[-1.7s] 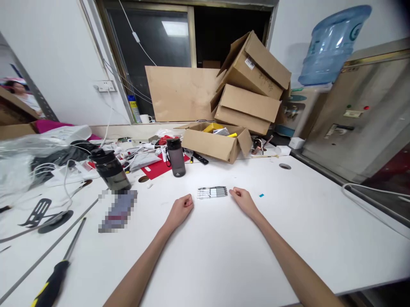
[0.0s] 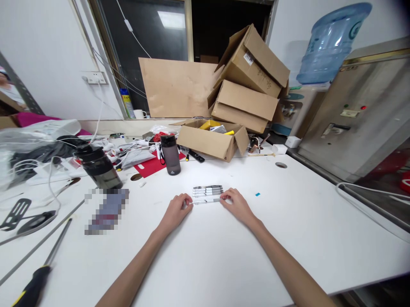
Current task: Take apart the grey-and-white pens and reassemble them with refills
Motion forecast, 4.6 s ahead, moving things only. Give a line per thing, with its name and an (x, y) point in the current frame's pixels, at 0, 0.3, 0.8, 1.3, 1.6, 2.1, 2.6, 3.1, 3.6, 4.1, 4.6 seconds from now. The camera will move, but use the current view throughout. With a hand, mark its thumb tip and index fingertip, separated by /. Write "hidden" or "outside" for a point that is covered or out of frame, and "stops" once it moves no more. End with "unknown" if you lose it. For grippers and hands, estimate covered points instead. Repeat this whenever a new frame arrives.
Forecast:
left hand: (192, 204)/(193, 204) (193, 198)/(193, 201) (200, 201)/(204, 206) (201, 201)/(206, 211) (200, 199)/(196, 213) (200, 201)/(198, 214) (199, 200)/(197, 213) (199, 198)/(203, 208) (199, 198)/(202, 211) (196, 196)/(200, 206) (194, 195)/(199, 205)
right hand: (223, 200)/(222, 199) (222, 196)/(220, 198) (221, 198)/(221, 207) (224, 199)/(218, 205) (219, 201)/(216, 201) (218, 200)/(214, 204) (216, 202)/(213, 199) (220, 198)/(218, 195) (219, 198)/(216, 197) (226, 191)/(222, 189) (233, 187)/(231, 187)

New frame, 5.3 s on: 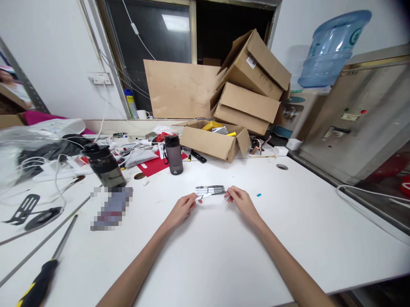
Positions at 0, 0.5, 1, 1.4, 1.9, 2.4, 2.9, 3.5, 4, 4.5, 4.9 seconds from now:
thin black pen refill: (218, 194) (223, 185) (223, 185) (222, 185) (222, 185) (223, 183) (224, 186) stops
right hand: (229, 188)/(227, 197) (234, 185)/(232, 188) (233, 186)/(232, 186) (232, 186)/(231, 186) (233, 186)/(231, 186) (234, 184)/(232, 189) (235, 183)/(233, 192) (235, 183)/(234, 192) (231, 186)/(231, 187) stops

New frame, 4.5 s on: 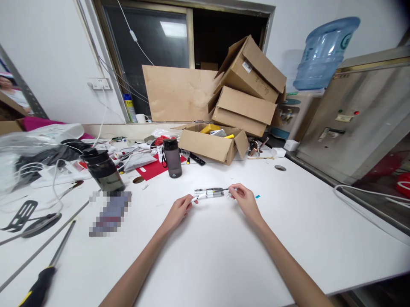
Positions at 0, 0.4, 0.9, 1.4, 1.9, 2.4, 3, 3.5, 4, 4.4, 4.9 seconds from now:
thin black pen refill: (222, 190) (221, 191) (221, 191) (216, 197) (216, 200) (216, 200) hidden hidden hidden hidden hidden
right hand: (230, 188)/(230, 190) (229, 188)/(230, 191) (229, 188)/(230, 191) (220, 196)/(220, 198) (220, 198)/(220, 203) (222, 194)/(218, 201) (229, 190)/(227, 189) stops

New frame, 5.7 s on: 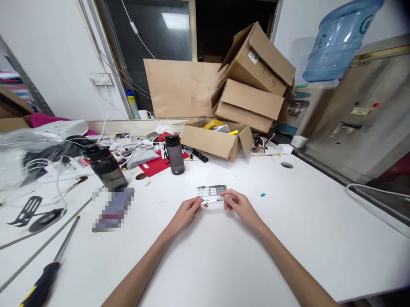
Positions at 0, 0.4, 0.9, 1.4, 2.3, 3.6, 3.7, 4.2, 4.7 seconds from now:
grey-and-white pen: (213, 201) (213, 202) (213, 204) (214, 203) (215, 205) (203, 216) (204, 216) (236, 195) (239, 196)
left hand: (203, 198)/(206, 209) (203, 199)/(203, 211) (203, 199)/(203, 213) (204, 199)/(204, 212) (206, 201)/(202, 215) (210, 202)/(212, 209) (213, 206)/(213, 212) (205, 202)/(208, 207) (205, 205)/(208, 208)
right hand: (224, 197)/(221, 199) (225, 195)/(221, 195) (225, 195)/(220, 199) (226, 195)/(222, 198) (225, 198)/(220, 199) (215, 203)/(211, 201) (217, 200)/(212, 200) (248, 179)/(248, 182) (252, 180)/(252, 183)

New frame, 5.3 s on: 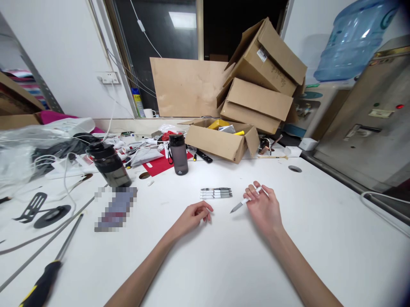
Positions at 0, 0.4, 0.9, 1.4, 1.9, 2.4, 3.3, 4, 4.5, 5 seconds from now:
grey-and-white pen: (246, 200) (247, 199) (247, 199) (246, 200) (247, 200) (231, 195) (220, 204) (216, 228) stops
left hand: (210, 209)/(213, 213) (210, 210)/(213, 213) (210, 211)/(214, 213) (211, 211)/(214, 214) (211, 211)/(214, 214) (211, 208)/(214, 210) (205, 205)/(205, 205) (200, 232)/(204, 228) (201, 220)/(204, 214) (197, 200)/(196, 196)
right hand: (261, 185)/(261, 188) (261, 185)/(260, 187) (263, 185)/(261, 186) (260, 185)/(260, 186) (260, 185)/(260, 186) (237, 195)/(234, 197) (234, 202)/(230, 203) (230, 226)/(226, 227) (230, 216)/(228, 221) (238, 204)/(234, 198)

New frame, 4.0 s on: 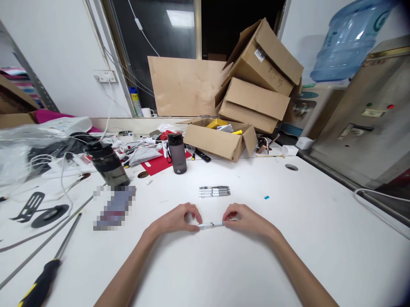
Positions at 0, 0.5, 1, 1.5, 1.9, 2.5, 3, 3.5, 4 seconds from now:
grey-and-white pen: (215, 195) (215, 195) (215, 195) (215, 195) (216, 196) (215, 203) stops
left hand: (199, 230)/(203, 226) (200, 217)/(202, 212) (196, 198)/(194, 195) (197, 198)/(197, 195) (196, 197)/(198, 193) (205, 205)/(207, 203) (207, 206)/(210, 211) (207, 201)/(210, 212) (206, 203)/(212, 203)
right hand: (228, 223)/(224, 224) (228, 213)/(226, 218) (235, 202)/(232, 196) (234, 202)/(231, 195) (234, 198)/(233, 193) (228, 201)/(225, 207) (232, 203)/(231, 212) (232, 201)/(229, 209) (225, 202)/(223, 205)

